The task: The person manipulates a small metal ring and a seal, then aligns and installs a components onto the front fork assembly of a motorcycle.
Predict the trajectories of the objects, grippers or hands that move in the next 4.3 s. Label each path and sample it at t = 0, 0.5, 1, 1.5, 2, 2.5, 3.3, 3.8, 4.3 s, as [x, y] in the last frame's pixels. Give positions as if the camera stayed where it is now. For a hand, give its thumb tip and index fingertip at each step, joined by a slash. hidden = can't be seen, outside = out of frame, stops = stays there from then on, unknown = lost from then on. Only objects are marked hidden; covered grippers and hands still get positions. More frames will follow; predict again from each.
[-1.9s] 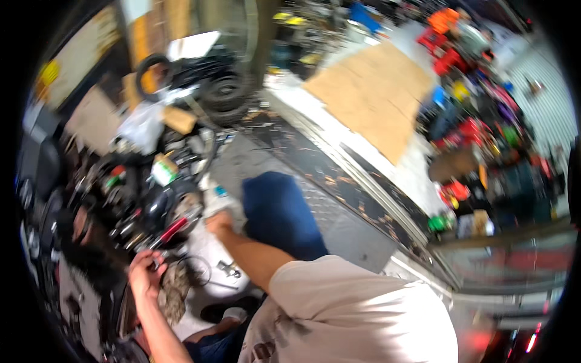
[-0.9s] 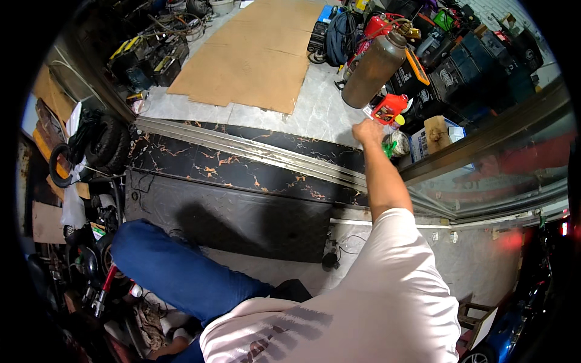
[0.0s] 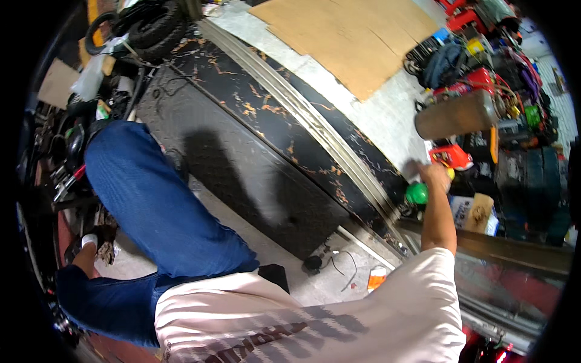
small metal roller bearing: hidden hidden hidden hidden [38, 250] [49, 210] [50, 237] [47, 240] [54, 246]
tub of red grease: [435, 180] [432, 172] [418, 149] [214, 139] [190, 133] [174, 147] [155, 166] [152, 169] [149, 171]
round white tub lid: [440, 175] [438, 166] [424, 147] [219, 133] [199, 128] [186, 140] [170, 156] [170, 132] [173, 109]
right hand: [419, 164]/[432, 168] [427, 170]/[443, 173] [419, 159]/[427, 153] [243, 146]/[244, 134] [212, 147]/[201, 107] [222, 143]/[219, 112] [169, 177]/[172, 137] [169, 181]/[168, 152] [207, 108]/[213, 116]

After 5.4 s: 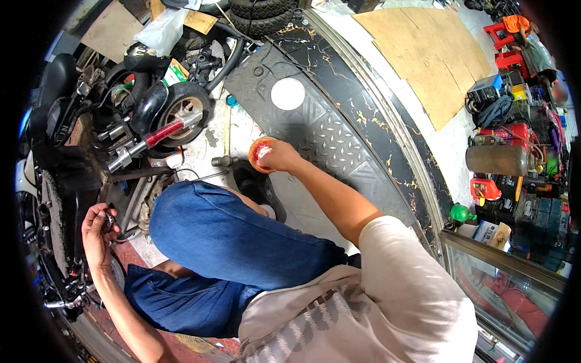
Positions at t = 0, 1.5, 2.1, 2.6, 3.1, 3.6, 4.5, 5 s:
small metal roller bearing: [108, 221] [104, 205] [99, 189] [99, 190] [99, 193] stops
left hand: [101, 210]/[105, 205] [100, 201]/[102, 189] [98, 198]/[103, 185] [108, 206]/[101, 197] [107, 206]/[100, 198] [104, 208]/[101, 202] stops
right hand: [262, 164]/[270, 153] [255, 125]/[261, 120] [101, 175]/[101, 171] [104, 165]/[102, 167] [108, 168]/[102, 171] [116, 199]/[108, 181] [111, 177]/[106, 172] [117, 203]/[103, 180]

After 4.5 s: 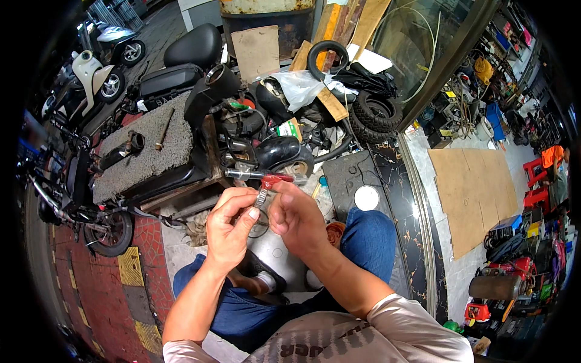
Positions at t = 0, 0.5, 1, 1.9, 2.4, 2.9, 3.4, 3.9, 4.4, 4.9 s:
right hand: [286, 195]/[272, 185] [272, 213]/[265, 189] [293, 195]/[279, 186] [284, 191]/[269, 192] [272, 213]/[268, 195] [299, 186]/[272, 185] [293, 196]/[269, 189] [287, 204]/[267, 199] [294, 195]/[269, 188] [276, 215]/[263, 193]

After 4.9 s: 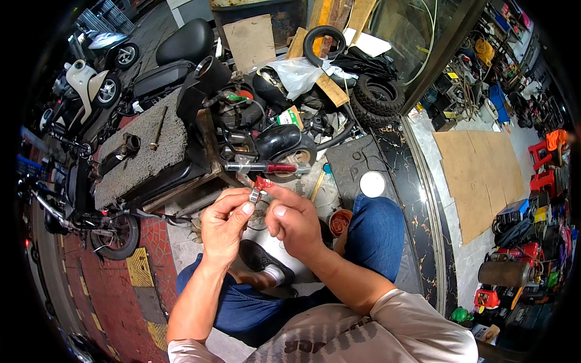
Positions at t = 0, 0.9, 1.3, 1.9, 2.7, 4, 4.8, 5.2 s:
left hand: [251, 205]/[254, 199] [249, 205]/[255, 199] [248, 204]/[253, 198] [257, 211]/[256, 201] [260, 213]/[258, 203] [258, 213]/[256, 203] [249, 202]/[252, 196] [242, 196]/[248, 193]
right hand: [276, 209]/[262, 186] [269, 215]/[265, 182] [268, 215]/[260, 189] [292, 185]/[276, 173] [281, 211]/[264, 186] [284, 198]/[265, 187] [266, 215]/[259, 182] [264, 212]/[256, 184]

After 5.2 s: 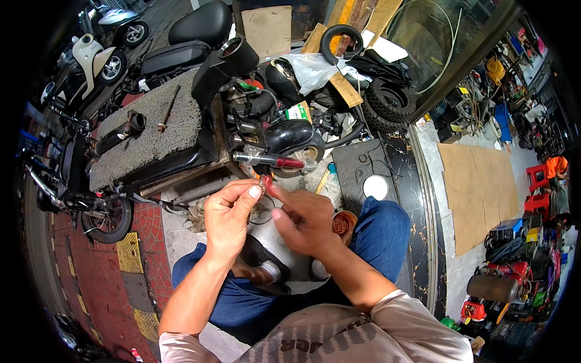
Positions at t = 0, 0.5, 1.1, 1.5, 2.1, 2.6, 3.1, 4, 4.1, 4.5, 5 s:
small metal roller bearing: [263, 185] [268, 185] [264, 185] [269, 184] [266, 183] [274, 187] [276, 190] [276, 190] [274, 190] stops
left hand: [257, 190]/[262, 187] [262, 197]/[268, 187] [259, 190]/[264, 185] [265, 198]/[267, 187] [265, 196]/[264, 188] [271, 203]/[271, 192] [270, 206]/[271, 194] [271, 202]/[272, 193] [269, 199]/[271, 191] [262, 194]/[272, 185] [261, 194]/[271, 188]
right hand: [279, 209]/[275, 178] [288, 191]/[273, 171] [279, 210]/[273, 177] [292, 188]/[277, 164] [283, 213]/[279, 173] [300, 186]/[280, 165] [316, 168]/[285, 172] [296, 186]/[277, 174] [292, 191]/[277, 174] [288, 197]/[277, 173] [285, 200]/[272, 175]

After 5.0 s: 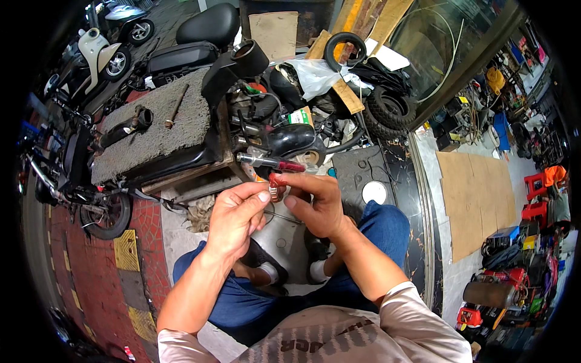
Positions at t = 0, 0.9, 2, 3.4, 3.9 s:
small metal roller bearing: [274, 191] [270, 188] [274, 195] [275, 189] [264, 178]
left hand: [265, 193]/[275, 188] [259, 186]/[270, 190] [266, 189]/[273, 194] [257, 205]/[273, 184] [242, 191]/[263, 176]
right hand: [288, 200]/[277, 175] [286, 184]/[268, 170] [297, 210]/[276, 184] [302, 207]/[275, 184] [300, 214]/[271, 193]

